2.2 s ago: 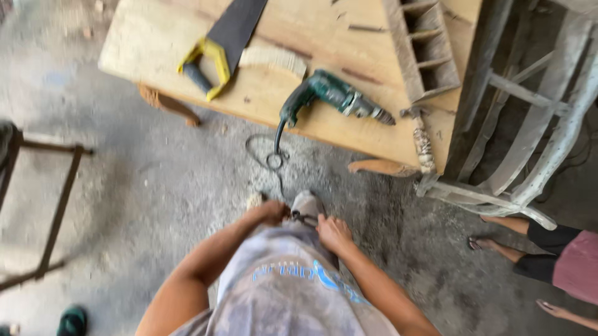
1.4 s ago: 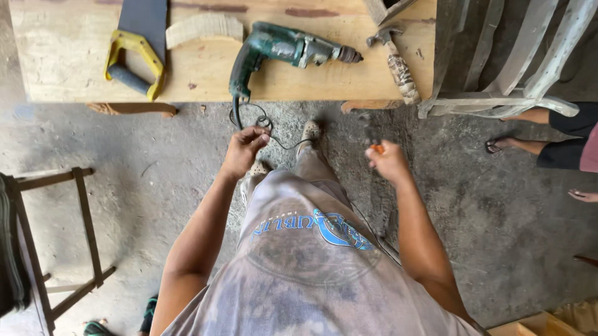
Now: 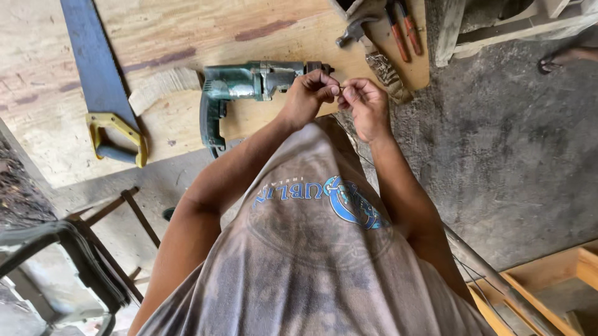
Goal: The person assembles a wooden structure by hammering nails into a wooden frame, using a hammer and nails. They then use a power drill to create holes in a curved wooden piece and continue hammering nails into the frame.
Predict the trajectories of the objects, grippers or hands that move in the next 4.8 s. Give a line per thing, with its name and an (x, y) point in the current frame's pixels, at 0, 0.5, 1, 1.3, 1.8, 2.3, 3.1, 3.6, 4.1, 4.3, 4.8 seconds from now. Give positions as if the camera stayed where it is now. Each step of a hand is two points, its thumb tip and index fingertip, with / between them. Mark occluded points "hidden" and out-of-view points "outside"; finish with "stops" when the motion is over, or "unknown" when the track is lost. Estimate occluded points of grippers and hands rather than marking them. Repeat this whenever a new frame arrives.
green power drill: (250, 84) (256, 75) (265, 66) (266, 65) stops
small metal nail: (341, 89) (330, 84) (322, 81) (322, 77) (323, 75) (322, 76) (325, 73) stops
left hand: (336, 88)/(335, 89) (309, 91)/(312, 65) (314, 83)/(312, 68) (310, 84)/(314, 63) (309, 83)/(313, 61) (306, 84)/(315, 56) (306, 82)/(312, 56) (306, 73)/(310, 59) (308, 78)/(312, 55) (309, 79)/(312, 56) (315, 75)/(310, 57)
right hand: (350, 90)/(348, 87) (340, 81)/(336, 79) (332, 76)/(327, 76) (335, 75)/(329, 75) (334, 71)/(328, 73) (332, 71)/(325, 73) (333, 68)/(328, 69) (328, 73)/(326, 68) (335, 68)/(330, 71) stops

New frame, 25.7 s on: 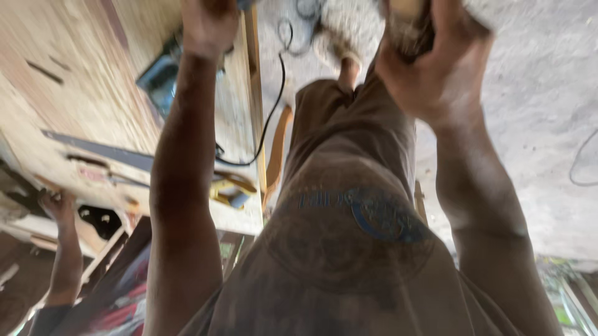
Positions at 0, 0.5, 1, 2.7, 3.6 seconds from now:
claw hammer with wrapped handle: (409, 21) (417, 26) (436, 15) (399, 38) (446, 29)
right hand: (401, 37)/outside (398, 22)/outside (397, 15)/outside (368, 39)/outside (384, 48)/(422, 10)

